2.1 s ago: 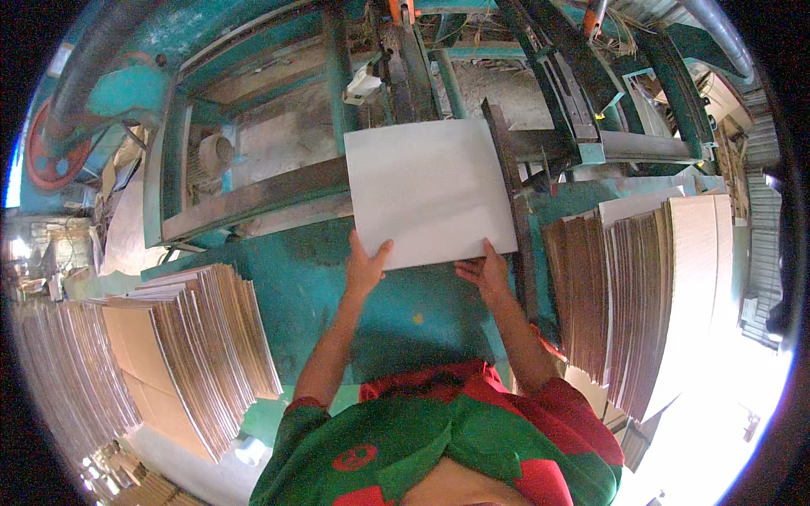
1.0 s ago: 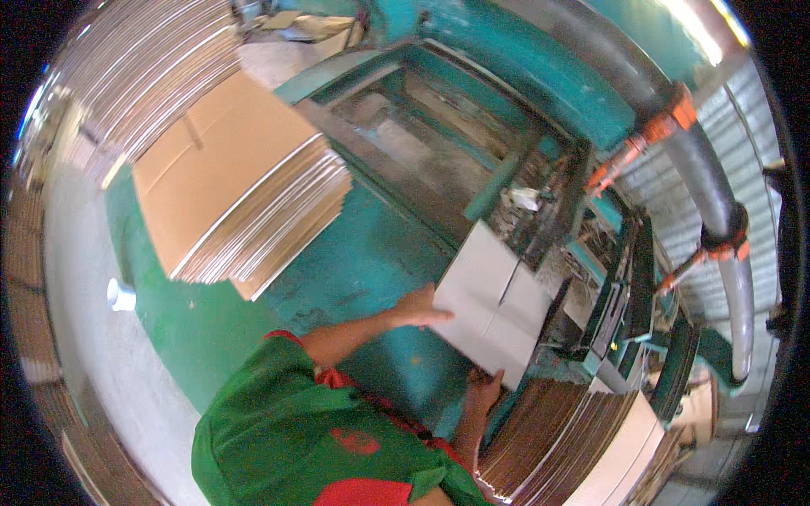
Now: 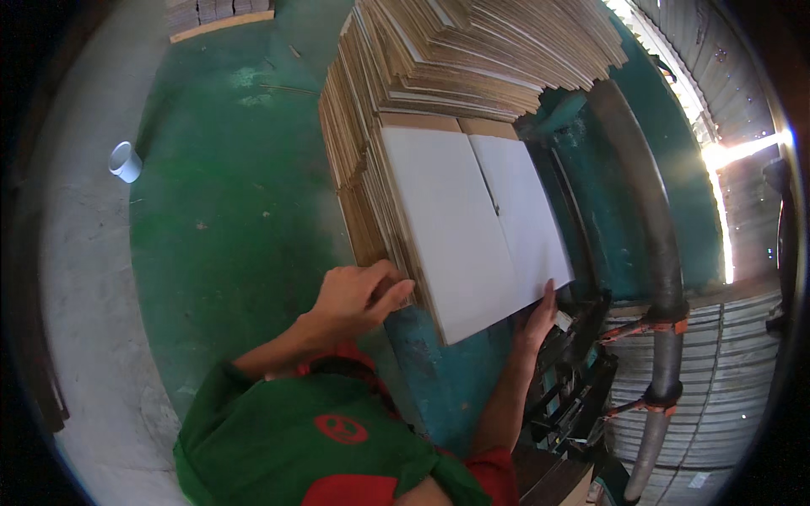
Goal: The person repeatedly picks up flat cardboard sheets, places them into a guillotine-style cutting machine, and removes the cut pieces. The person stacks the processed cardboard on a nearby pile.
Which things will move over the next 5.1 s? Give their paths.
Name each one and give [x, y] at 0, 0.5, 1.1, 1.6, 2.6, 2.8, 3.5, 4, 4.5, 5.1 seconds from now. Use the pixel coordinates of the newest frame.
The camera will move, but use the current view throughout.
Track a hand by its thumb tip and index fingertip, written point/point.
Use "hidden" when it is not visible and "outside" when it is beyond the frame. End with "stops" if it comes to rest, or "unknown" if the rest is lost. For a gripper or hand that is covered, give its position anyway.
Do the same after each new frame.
white-faced cardboard sheet bundle: [476, 228] [459, 214] [504, 196] stops
brown cardboard sheet bundle: outside outside outside outside outside outside [490, 463] [507, 405] [500, 378] [511, 378]
left hand: [402, 290]/[387, 286] [401, 296]/[398, 290] [379, 328]/[374, 327] [453, 463]/[456, 461] [542, 498]/[557, 491] [555, 479]/[560, 472] [490, 372]/[492, 354] [487, 362]/[508, 333] [472, 366]/[473, 344] [492, 365]/[490, 344]
right hand: [555, 287]/[543, 278] [526, 274]/[537, 269] [519, 319]/[526, 316] [305, 470]/[301, 473] [303, 489]/[298, 482] [309, 484]/[304, 479] [458, 485]/[464, 479] [487, 444]/[497, 445] [469, 427]/[478, 429] [489, 425]/[481, 417]

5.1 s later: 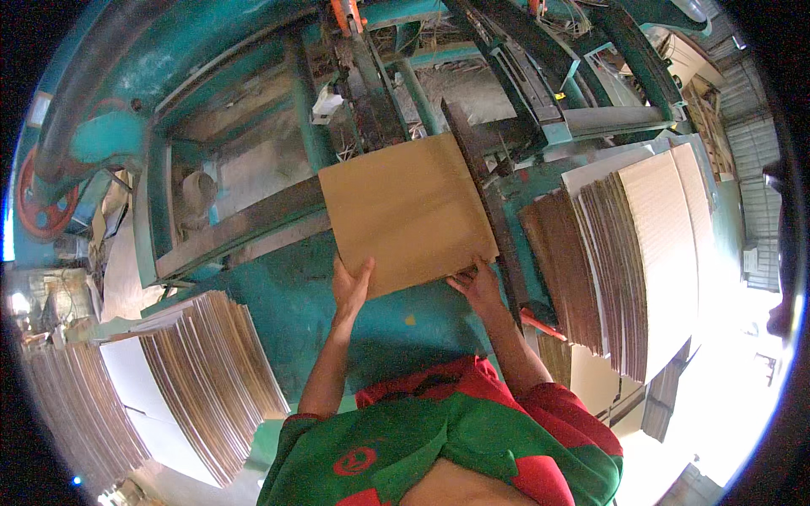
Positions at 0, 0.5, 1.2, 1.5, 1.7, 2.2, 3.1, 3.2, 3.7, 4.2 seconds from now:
brown cardboard sheet bundle: [405, 215] [406, 214] [384, 147] [387, 146] [396, 170] [388, 296] [167, 419] [156, 412] stops
left hand: [371, 260]/[348, 248] [370, 260]/[333, 241] [348, 182]/[321, 175] [347, 182]/[317, 173] [356, 221]/[327, 208] [361, 362]/[334, 349] [224, 472]/[203, 467] [239, 463]/[221, 456] [301, 448]/[299, 439] [544, 424]/[558, 400]
right hand: [476, 254]/[464, 255] [475, 252]/[462, 257] [448, 170]/[439, 178] [453, 174]/[442, 183] [471, 209]/[456, 217] [473, 311]/[455, 325] [170, 363]/[177, 345] [180, 382]/[189, 339] [232, 404]/[239, 351] [503, 407]/[497, 407]

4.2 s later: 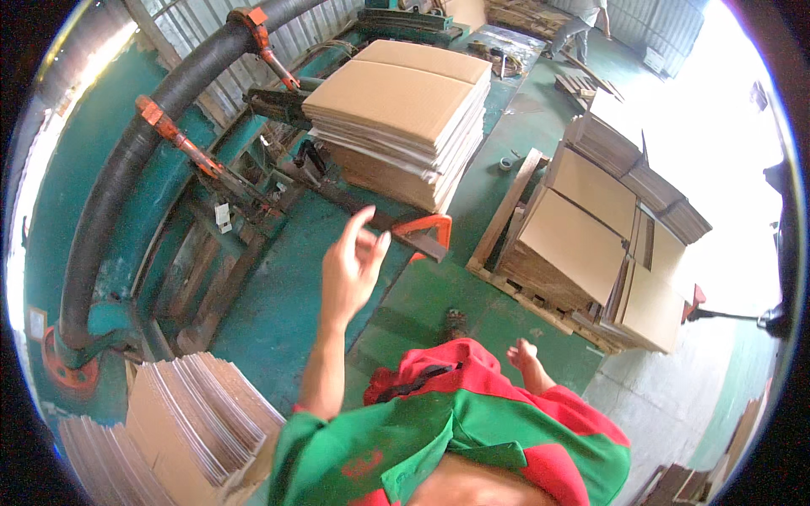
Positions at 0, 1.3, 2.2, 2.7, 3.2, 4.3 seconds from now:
brown cardboard sheet bundle: [399, 89] [374, 179] [275, 336] [282, 296] [277, 292] [291, 239]
left hand: [386, 239]/[373, 215] [334, 292]/[345, 276] [299, 389]/[281, 385] [275, 337]/[244, 338] [271, 330]/[248, 329] [292, 280]/[294, 291]
right hand: [519, 338]/[517, 343] [442, 289]/[429, 273] [340, 305]/[334, 291] [336, 259]/[328, 243] [329, 262]/[329, 245] [348, 225]/[350, 237]

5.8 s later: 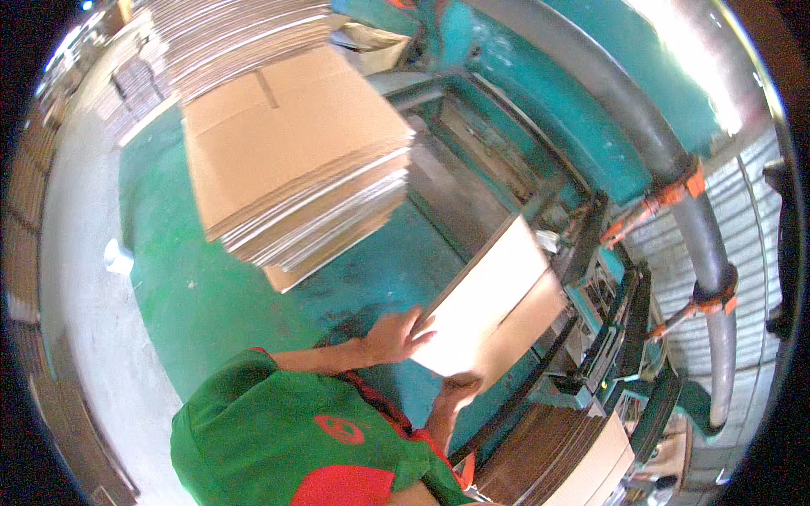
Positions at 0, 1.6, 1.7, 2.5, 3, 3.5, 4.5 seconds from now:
brown cardboard sheet bundle: [494, 304] [333, 181] stops
brown and white cardboard sheet bundle: [605, 466] [605, 466] [605, 466] [600, 474] [558, 448] [476, 438] [458, 414]
left hand: [432, 336]/[419, 320] [445, 496]/[471, 487] outside/[514, 491] [550, 473]/[582, 454] [522, 402]/[543, 388] [408, 395]/[423, 388] [419, 309]/[433, 293]
right hand: [481, 379]/[472, 367] [313, 498]/[308, 493] [289, 505]/[283, 499] [337, 493]/[336, 488] [325, 476]/[325, 473] [404, 467]/[419, 463] [472, 451]/[484, 445]

